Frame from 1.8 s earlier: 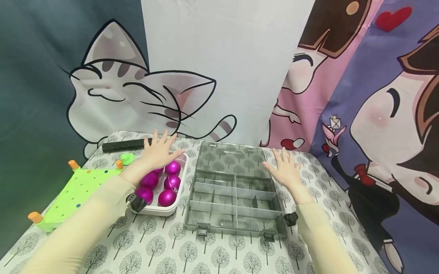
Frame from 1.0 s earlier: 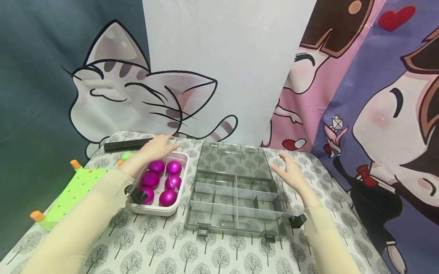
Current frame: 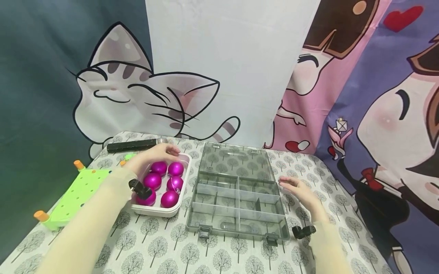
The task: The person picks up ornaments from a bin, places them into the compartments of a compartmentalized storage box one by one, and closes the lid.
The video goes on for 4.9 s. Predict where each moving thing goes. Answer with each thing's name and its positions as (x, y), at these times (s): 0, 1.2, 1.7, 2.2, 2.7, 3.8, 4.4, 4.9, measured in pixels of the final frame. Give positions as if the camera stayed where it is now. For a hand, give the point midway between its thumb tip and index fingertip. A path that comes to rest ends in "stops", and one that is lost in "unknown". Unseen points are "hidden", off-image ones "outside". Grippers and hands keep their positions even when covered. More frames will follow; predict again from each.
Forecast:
magenta ball ornament: (176, 170) (176, 169) (177, 170) (178, 171) (177, 169) (189, 154) (213, 149) (239, 154)
left hand: (178, 156) (178, 166) (178, 169) (179, 171) (179, 169) (190, 153) (215, 149) (241, 154)
right hand: (281, 182) (279, 191) stops

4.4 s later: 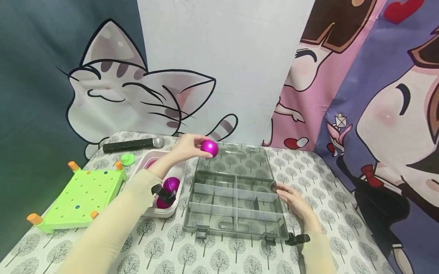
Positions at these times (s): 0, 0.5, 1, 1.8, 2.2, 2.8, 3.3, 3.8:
magenta ball ornament: (209, 148) (236, 153) (250, 161) (257, 179) (257, 181) (257, 183) (259, 187) (259, 187)
left hand: (211, 148) (238, 152) (253, 161) (261, 179) (261, 182) (260, 183) (252, 170) (219, 152)

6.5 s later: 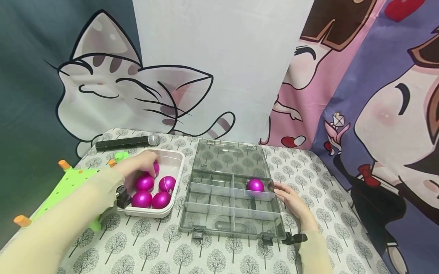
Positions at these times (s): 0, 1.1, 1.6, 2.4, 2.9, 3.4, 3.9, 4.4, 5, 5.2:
magenta ball ornament: hidden (154, 160) (163, 151) (196, 152) (212, 163) (214, 172) (213, 176) (212, 176) (202, 179) (202, 179)

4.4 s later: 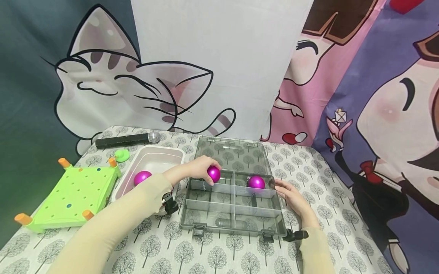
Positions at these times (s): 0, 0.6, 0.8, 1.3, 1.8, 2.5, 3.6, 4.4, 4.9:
magenta ball ornament: (213, 174) (202, 177) stops
magenta ball ornament: (168, 182) (168, 182) (168, 182) (168, 182) (168, 182) (168, 182) (168, 181) (168, 176) (166, 166)
left hand: (216, 178) (217, 175) (214, 171) (194, 162) (176, 162) (167, 177) (168, 183) (167, 179) (165, 168)

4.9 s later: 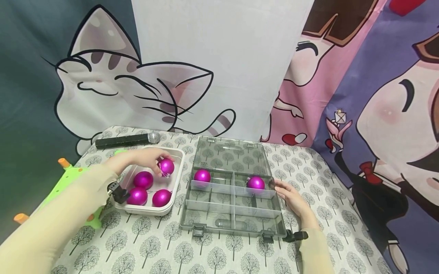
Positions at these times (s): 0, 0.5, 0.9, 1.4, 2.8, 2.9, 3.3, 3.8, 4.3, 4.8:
magenta ball ornament: (166, 167) (175, 156) (190, 150) (215, 151) (270, 185) (270, 186) (271, 194) (270, 197) stops
left hand: (165, 168) (176, 158) (191, 152) (217, 153) (273, 187) (273, 189) (273, 197) (273, 200) stops

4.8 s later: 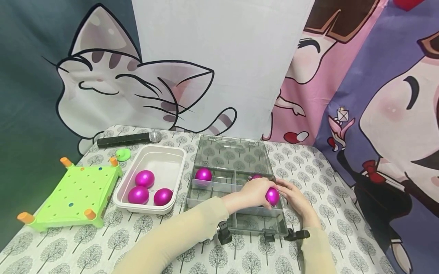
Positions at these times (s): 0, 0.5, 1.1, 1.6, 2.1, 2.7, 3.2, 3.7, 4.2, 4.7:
left hand: (274, 200) (273, 201) (257, 193) (226, 179) (200, 172) (171, 169) (157, 171) (155, 176) (154, 182) (154, 185)

